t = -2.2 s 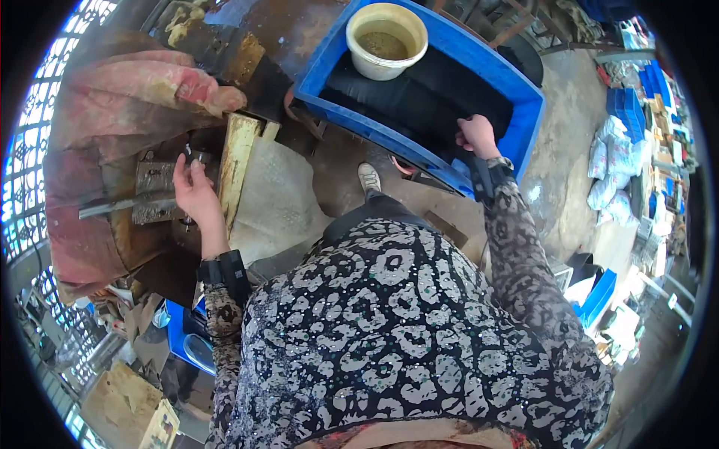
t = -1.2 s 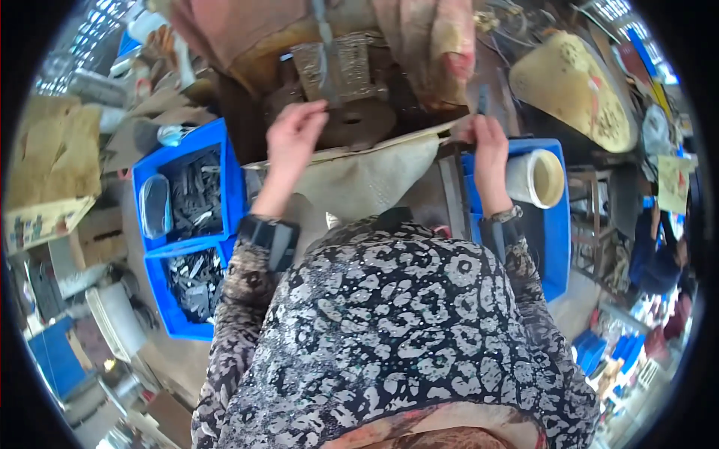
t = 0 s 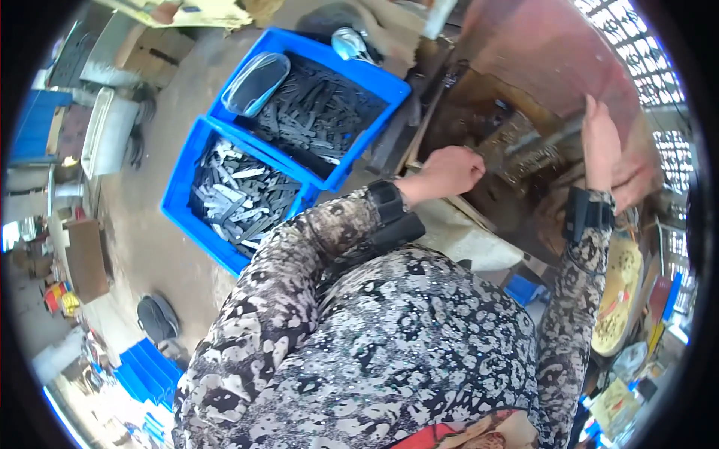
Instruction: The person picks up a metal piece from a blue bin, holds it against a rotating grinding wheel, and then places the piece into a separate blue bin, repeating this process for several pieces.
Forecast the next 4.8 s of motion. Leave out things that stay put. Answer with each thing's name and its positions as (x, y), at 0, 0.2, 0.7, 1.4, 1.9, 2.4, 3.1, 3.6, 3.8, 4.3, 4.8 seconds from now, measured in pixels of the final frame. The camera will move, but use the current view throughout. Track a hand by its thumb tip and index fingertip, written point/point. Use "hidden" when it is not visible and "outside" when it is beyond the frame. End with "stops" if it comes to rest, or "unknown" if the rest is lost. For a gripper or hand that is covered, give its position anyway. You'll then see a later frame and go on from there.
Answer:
rusty clamp plate with lever handle: (521, 150) (522, 153) (530, 160) (504, 185) (501, 198) stops
narrow grey metal strip: hidden hidden hidden hidden hidden (548, 190) (531, 222) (527, 225) (528, 234) (525, 242) (531, 239)
left hand: (477, 173)/(477, 172) (484, 180)/(485, 180) (485, 177)/(486, 176) (456, 144)/(456, 146) (444, 156)/(442, 158) (434, 141)/(431, 142) (319, 122)/(325, 116) (330, 121)/(334, 115) (335, 122)/(347, 115) (322, 135)/(328, 132) (330, 122)/(330, 119)
right hand: (588, 98)/(595, 113) (599, 104)/(604, 119) (594, 103)/(597, 116) (481, 248)/(485, 248) (476, 253)/(482, 234) (532, 189)/(525, 187) (519, 237)/(514, 221) (514, 238)/(510, 226) (514, 247)/(510, 236) (512, 254)/(508, 243) (517, 253)/(513, 241)

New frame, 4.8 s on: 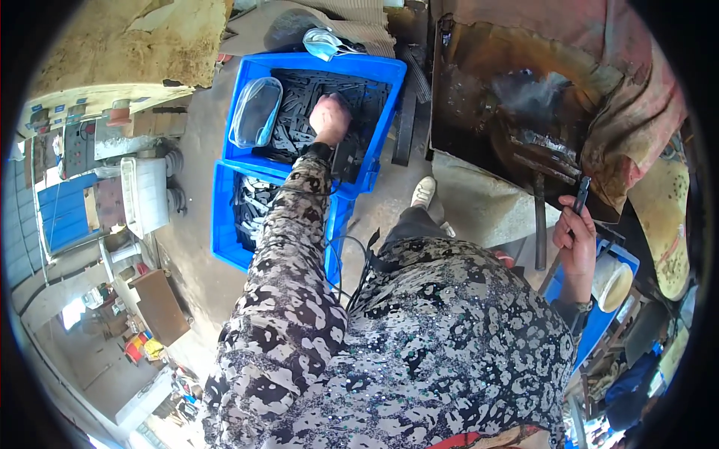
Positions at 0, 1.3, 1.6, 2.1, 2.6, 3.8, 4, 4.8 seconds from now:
rusty clamp plate with lever handle: (543, 156) (543, 156) (543, 156) (543, 156) (543, 156) (541, 105) stops
narrow grey metal strip: (582, 194) (603, 160) (582, 146) (584, 143) (584, 138) (611, 59) (604, 27) (574, 144)
dark flat metal strip: (337, 99) (350, 75) (540, 88) (531, 117) (528, 122) hidden hidden hidden
left hand: (343, 106)/(342, 102) (354, 95)/(354, 87) (502, 90)/(518, 85) (499, 112)/(513, 110) (490, 108)/(511, 111) (385, 149)/(394, 136) (351, 150)/(354, 142) (505, 135)/(490, 81)
right hand: (569, 212)/(563, 198) (596, 165)/(594, 159) (584, 162)/(584, 157) (582, 158)/(582, 155) (582, 154)/(581, 151) (601, 65)/(599, 53) (594, 32)/(592, 26) (575, 154)/(577, 146)

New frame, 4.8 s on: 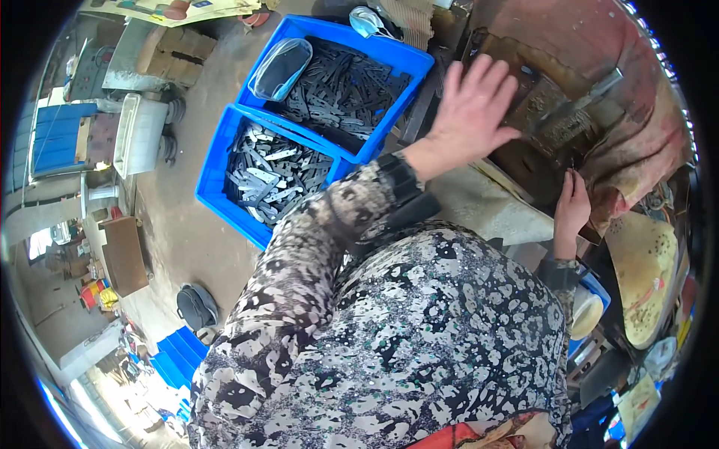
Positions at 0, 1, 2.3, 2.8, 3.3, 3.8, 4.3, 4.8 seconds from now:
narrow grey metal strip: (572, 168) (562, 163) (562, 154) (564, 154) (567, 160) (571, 160) hidden hidden
left hand: (510, 137)/(509, 84) (499, 164)/(495, 112) (373, 170)/(378, 148) (286, 208)/(286, 206) (282, 209)/(278, 208) (276, 140)/(278, 133) (275, 162)/(274, 163) (287, 200)/(287, 200)
right hand: (572, 177)/(574, 172) (557, 167)/(558, 164) (556, 161)/(556, 159) (558, 162)/(559, 160) (561, 167)/(561, 166) (565, 172)/(568, 169) (565, 177)/(568, 178) (558, 173)/(561, 169)

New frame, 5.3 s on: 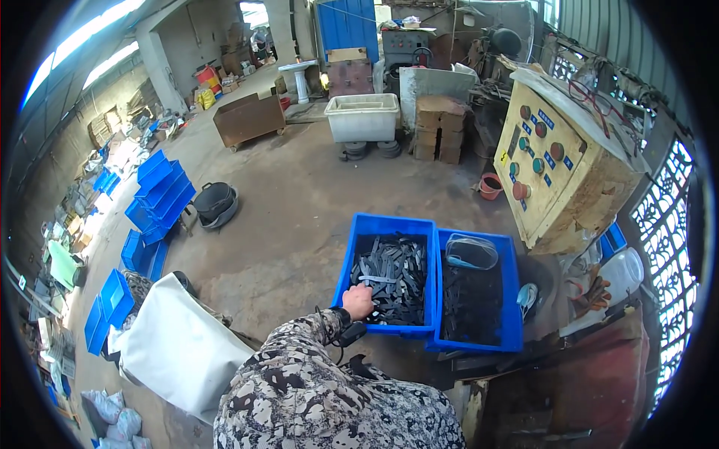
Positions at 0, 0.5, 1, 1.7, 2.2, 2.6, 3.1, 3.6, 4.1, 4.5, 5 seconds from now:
small bunch of dark metal strips: hidden hidden hidden hidden hidden hidden (492, 266) (473, 300) stops
left hand: (368, 302)/(368, 298) (359, 308)/(360, 306) (394, 297)/(395, 295) (484, 287)/(484, 287) (481, 293)/(483, 287) (481, 297)/(482, 289) (494, 278)/(495, 275) (469, 296)/(468, 287) (468, 301)/(474, 296) (473, 301)/(472, 295) (472, 311)/(469, 307)

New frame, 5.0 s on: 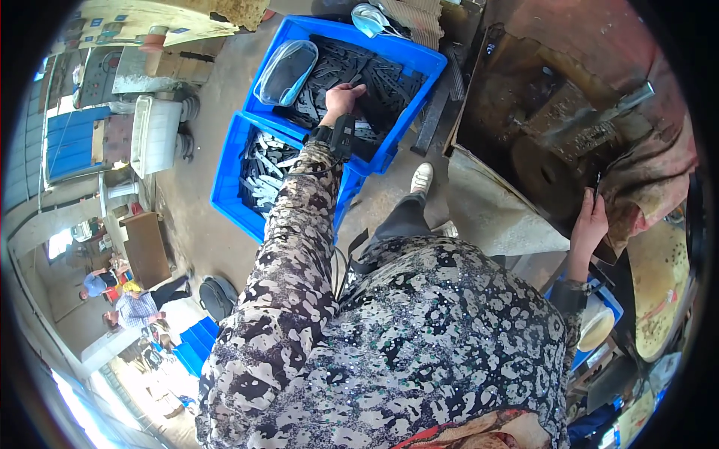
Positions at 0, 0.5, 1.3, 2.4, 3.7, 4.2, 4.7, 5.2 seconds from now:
narrow grey metal strip: (597, 185) (592, 168) hidden hidden (621, 189) hidden hidden hidden
small bunch of dark metal strips: (356, 82) (340, 89) hidden hidden (580, 208) (562, 138) (559, 135) (558, 132)
left hand: (364, 88)/(358, 88) (350, 97)/(348, 97) (359, 116)/(358, 112) (374, 102)/(372, 101) (569, 225)/(558, 233) (538, 164)/(556, 167) (523, 132)/(530, 135) (532, 149)/(541, 148)
right hand: (589, 192)/(590, 189) (584, 179)/(586, 177) (587, 188)/(592, 184) (582, 188)/(585, 191) (608, 189)/(599, 186) unknown

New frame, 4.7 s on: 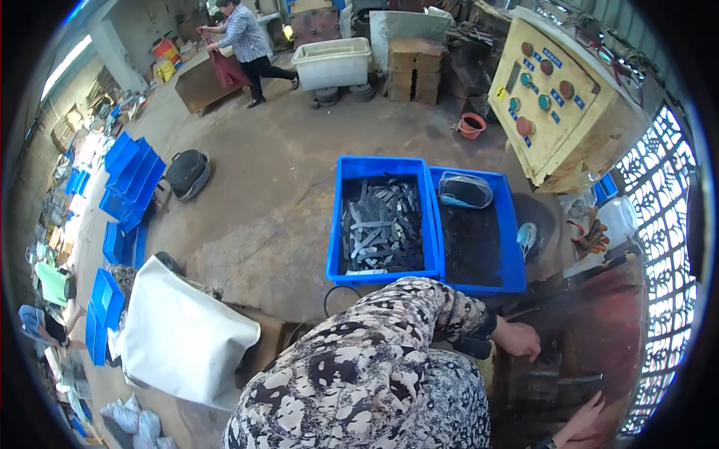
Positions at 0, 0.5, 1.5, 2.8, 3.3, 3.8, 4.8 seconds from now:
rusty clamp plate with lever handle: (535, 383) (535, 383) hidden (545, 389) (544, 385) (543, 396) (512, 404)
small bunch of dark metal strips: (541, 371) (536, 373) hidden (521, 364) (529, 346) (546, 348) hidden
left hand: (527, 355)/(527, 360) (515, 370)/(519, 374) (506, 378)/(507, 378) (506, 358)/(509, 365) (514, 344)/(516, 349) (527, 348)/(532, 356) (512, 348)/(515, 342)
right hand: (601, 395)/(604, 397) (600, 384)/(603, 385) (596, 406)/(609, 411) (597, 372)/(595, 378) (600, 365)/(597, 371) (552, 402)/(553, 404) (463, 394)/(469, 393)

